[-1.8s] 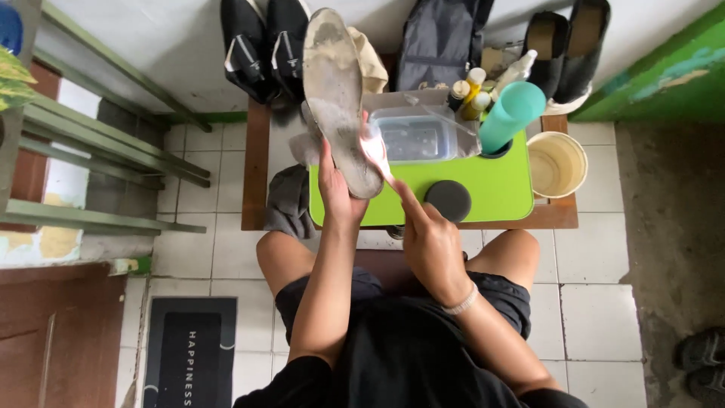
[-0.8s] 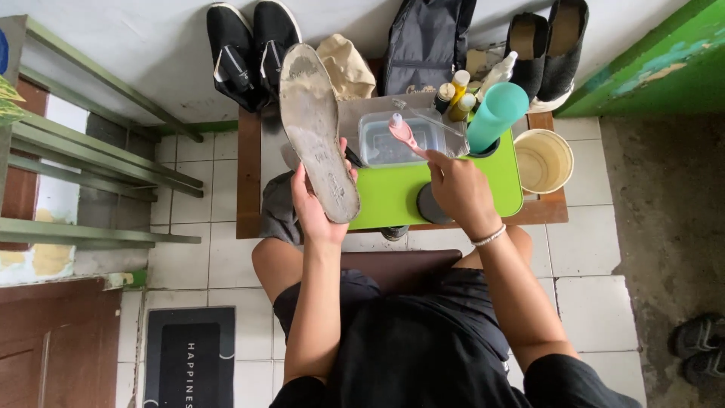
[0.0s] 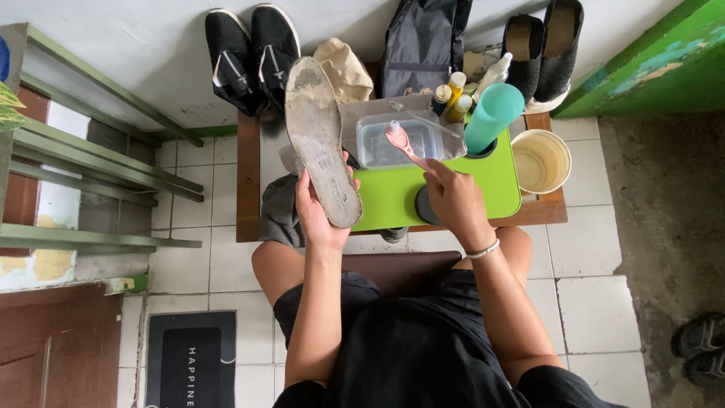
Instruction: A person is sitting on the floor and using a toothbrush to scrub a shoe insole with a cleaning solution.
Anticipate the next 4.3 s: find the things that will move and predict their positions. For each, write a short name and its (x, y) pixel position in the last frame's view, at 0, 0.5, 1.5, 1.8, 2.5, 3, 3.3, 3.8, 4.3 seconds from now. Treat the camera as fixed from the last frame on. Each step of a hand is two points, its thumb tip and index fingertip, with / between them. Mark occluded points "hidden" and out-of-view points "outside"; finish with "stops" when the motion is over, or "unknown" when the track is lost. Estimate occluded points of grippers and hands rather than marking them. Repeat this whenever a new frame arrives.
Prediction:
gray shoe insole: (319, 143) (349, 151) (363, 164) (361, 164) (357, 156) (356, 154) (357, 150) (364, 153) (366, 161)
pink toothbrush: (413, 156) (415, 142) (392, 138) (389, 134) (401, 154) (401, 155) (393, 165) (376, 178) (391, 157)
left hand: (301, 168)/(323, 150) (329, 163)/(353, 149) (340, 167)/(359, 162) (337, 168)/(356, 161) (333, 170)/(352, 160) (331, 166)/(351, 157) (331, 165)/(351, 158) (336, 164)/(354, 159) (337, 168)/(352, 159)
right hand: (429, 176)/(428, 164) (438, 171)/(426, 152) (422, 155)/(405, 144) (414, 164)/(399, 151) (431, 177)/(414, 165) (434, 185)/(412, 169) (428, 187)/(407, 174) (418, 196)/(394, 182) (427, 176)/(403, 162)

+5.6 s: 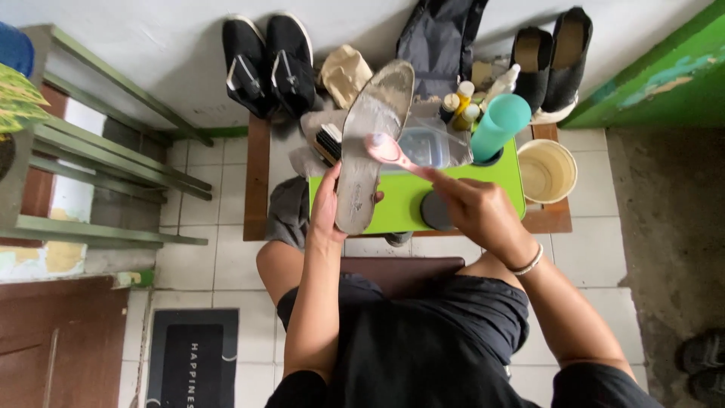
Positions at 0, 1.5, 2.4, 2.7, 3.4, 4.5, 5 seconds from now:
gray shoe insole: (366, 147) (350, 132) (324, 113) (297, 107) (292, 103) (318, 100) (311, 104)
pink toothbrush: (410, 165) (368, 213) (360, 207) (357, 209) (367, 207) (372, 182) (367, 176)
left hand: (340, 164)/(361, 164) (328, 150)/(356, 152) (309, 132)/(324, 122) (287, 127)/(304, 116) (277, 124)/(298, 110) (302, 131)/(320, 119) (287, 126)/(318, 104)
right hand: (445, 188)/(426, 171) (392, 243)/(374, 221) (388, 237)/(374, 215) (384, 242)/(367, 220) (392, 239)/(373, 214) (397, 214)/(381, 189) (393, 204)/(377, 181)

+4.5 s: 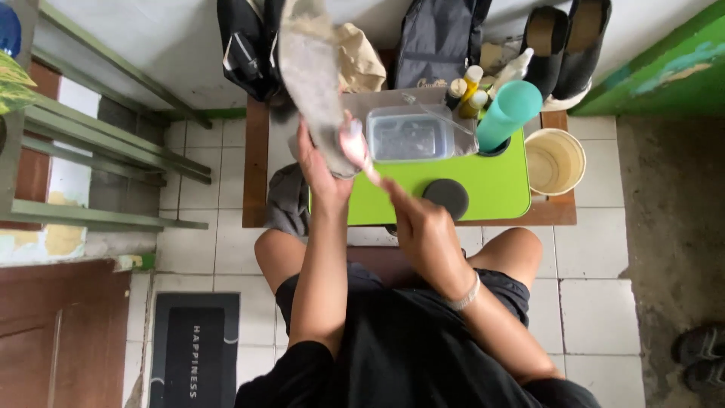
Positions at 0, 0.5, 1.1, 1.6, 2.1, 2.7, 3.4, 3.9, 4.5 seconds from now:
gray shoe insole: (316, 85) (308, 89) (309, 84) (307, 84) (326, 83) (353, 97) (333, 99) (354, 97) (327, 102)
pink toothbrush: (372, 172) (366, 165) (362, 171) (370, 174) (367, 170) (372, 157) (384, 172) (381, 140) (382, 195)
left hand: (299, 118)/(318, 106) (283, 113)/(316, 89) (285, 101)/(316, 95) (280, 104)/(320, 97) (295, 94)/(335, 100) (328, 114)/(361, 100) (318, 119)/(344, 107) (328, 116)/(363, 110) (303, 113)/(332, 104)
right hand: (397, 206)/(381, 179) (393, 195)/(377, 171) (386, 203)/(370, 176) (395, 211)/(377, 183) (387, 201)/(372, 177) (396, 187)/(380, 163) (404, 202)/(393, 177) (403, 174)/(388, 146) (404, 231)/(389, 200)

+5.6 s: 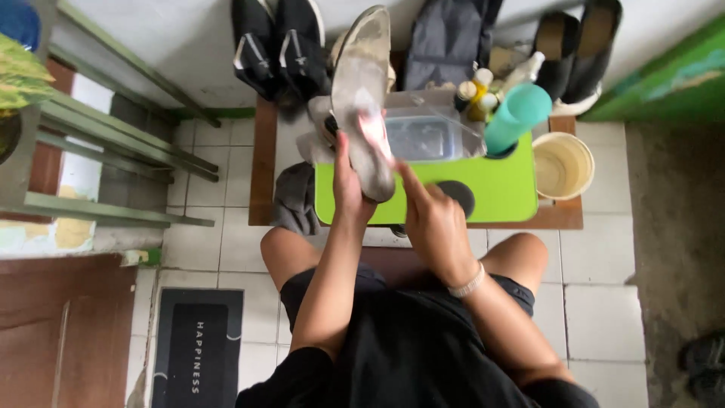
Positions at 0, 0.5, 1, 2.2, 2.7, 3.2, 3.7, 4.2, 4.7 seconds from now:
gray shoe insole: (361, 105) (374, 113) (351, 103) (368, 155) (375, 159) (380, 160) (383, 161) stops
pink toothbrush: (389, 159) (388, 158) (386, 196) (571, 185) (560, 179) (577, 176) (573, 182) (571, 188) (579, 186)
left hand: (339, 121)/(363, 114) (346, 120)/(376, 120) (327, 117)/(351, 114) (345, 167)/(367, 151) (354, 170)/(375, 155) (358, 172)/(378, 156) (361, 170)/(380, 155) (364, 173)/(386, 157) (363, 176)/(384, 159)
right hand: (411, 191)/(397, 165) (413, 194)/(397, 164) (411, 237)/(395, 204) (583, 193)/(577, 192) (561, 186)/(569, 188) (583, 195)/(583, 189) (579, 195)/(576, 193) (571, 205)/(571, 198) (571, 209)/(579, 196)

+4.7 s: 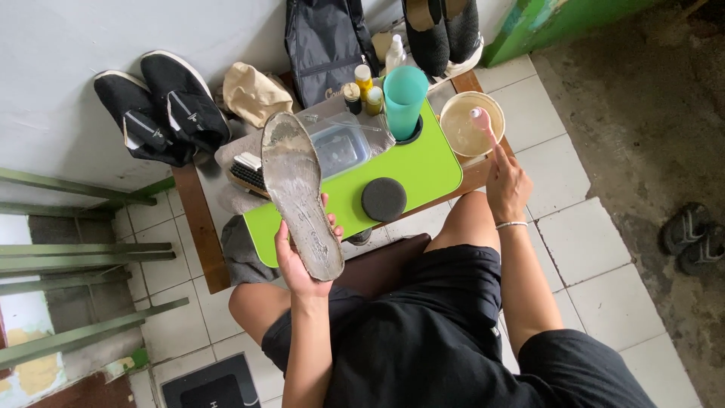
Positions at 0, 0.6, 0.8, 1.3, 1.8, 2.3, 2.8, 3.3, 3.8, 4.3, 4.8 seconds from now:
gray shoe insole: (298, 197) (301, 196) (302, 196) (310, 196) (318, 190) (323, 187) (320, 190) (314, 195) (312, 191) (305, 191) (301, 189)
pink toothbrush: (492, 137) (491, 136) (490, 135) (489, 139) (499, 136) (351, 195) (340, 198) (343, 176) (330, 178) (327, 167) (336, 179)
left hand: (280, 219)/(298, 191) (282, 219)/(300, 190) (284, 218)/(300, 191) (289, 216)/(310, 190) (296, 209)/(315, 184) (300, 206)/(322, 196) (295, 198)/(320, 196) (291, 199)/(318, 194) (284, 206)/(312, 199) (278, 203)/(302, 196) (273, 202)/(296, 189)
right hand: (494, 161)/(496, 146) (490, 161)/(494, 145) (489, 159)/(495, 144) (487, 159)/(491, 147) (500, 158)/(500, 143) (385, 203)/(379, 200) (381, 208)/(367, 205) (376, 186)/(357, 179) (363, 195)/(344, 188) (368, 199)/(344, 186) (362, 199)/(342, 190)

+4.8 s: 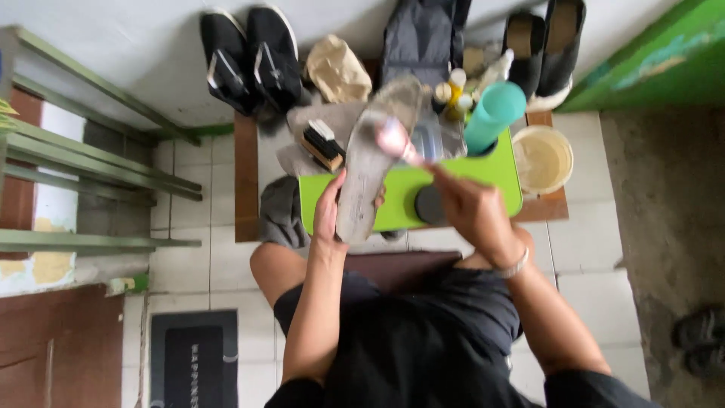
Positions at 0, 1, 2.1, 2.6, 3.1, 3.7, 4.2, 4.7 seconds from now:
gray shoe insole: (370, 160) (361, 137) (299, 102) (301, 111) (325, 123) (320, 119) (313, 116) (343, 131)
pink toothbrush: (417, 159) (384, 193) (359, 197) (364, 203) (368, 199) (358, 191) (356, 189) (374, 154)
left hand: (341, 163)/(365, 158) (332, 149)/(359, 148) (288, 134)/(307, 125) (284, 139)/(308, 131) (306, 147)/(325, 143) (307, 141)/(324, 138) (303, 146)/(323, 139) (320, 149)/(340, 139)
right hand: (434, 185)/(420, 171) (422, 221)/(396, 202) (386, 225)/(368, 201) (387, 232)/(368, 207) (390, 230)/(372, 203) (384, 220)/(365, 192) (382, 217)/(363, 186) (396, 182)/(380, 156)

